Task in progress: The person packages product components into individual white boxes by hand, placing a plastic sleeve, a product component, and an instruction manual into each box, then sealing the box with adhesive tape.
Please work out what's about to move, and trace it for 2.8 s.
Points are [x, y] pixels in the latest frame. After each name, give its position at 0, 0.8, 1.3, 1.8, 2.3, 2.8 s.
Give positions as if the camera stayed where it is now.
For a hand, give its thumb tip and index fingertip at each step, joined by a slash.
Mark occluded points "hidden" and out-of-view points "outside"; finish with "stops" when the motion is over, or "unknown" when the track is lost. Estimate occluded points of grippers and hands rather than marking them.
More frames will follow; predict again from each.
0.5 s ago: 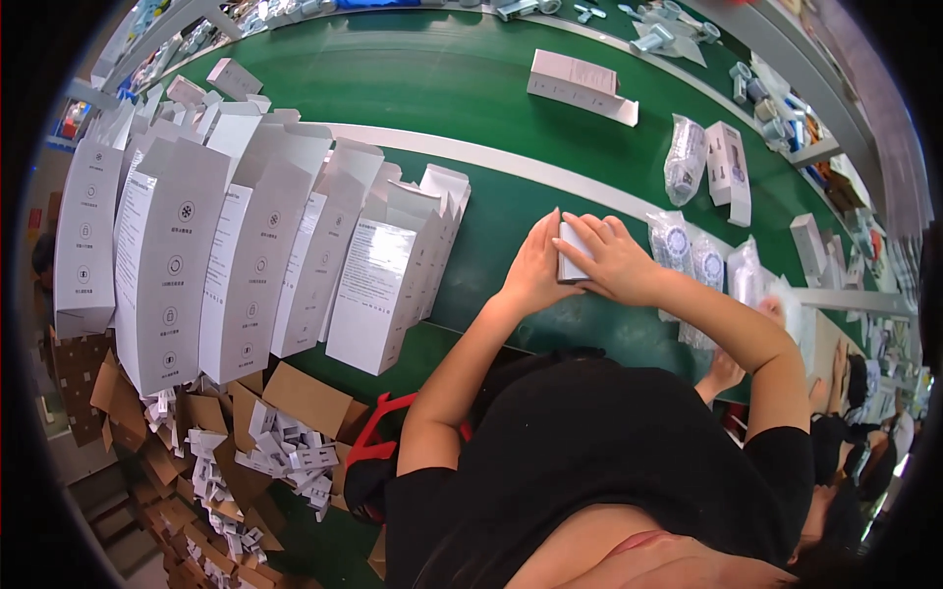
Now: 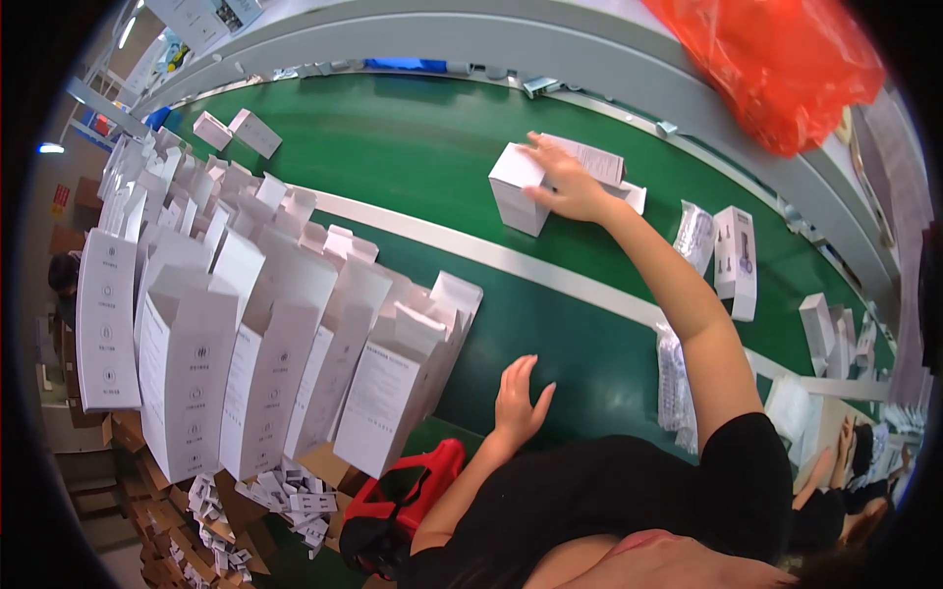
closed white box: [520, 188] [486, 178] stops
white box with open flap: [592, 166] [436, 404] hidden hidden hidden hidden
white box with product picture: [735, 261] [735, 261] [735, 261] [719, 241] [736, 418] [628, 418]
product in plastic sleeve: [693, 240] [693, 240] [659, 239] [685, 249] stops
left hand: [552, 387]/[536, 357] [583, 391]/[583, 372] [549, 390]/[547, 371] [576, 380]/[579, 361] [662, 381]/[663, 312] [654, 372]/[630, 335]
right hand: [540, 192]/[528, 145] [557, 354]/[484, 333] [636, 213]/[673, 204] [697, 286]/[712, 257] [707, 346]/[706, 327] [635, 367]/[619, 358]

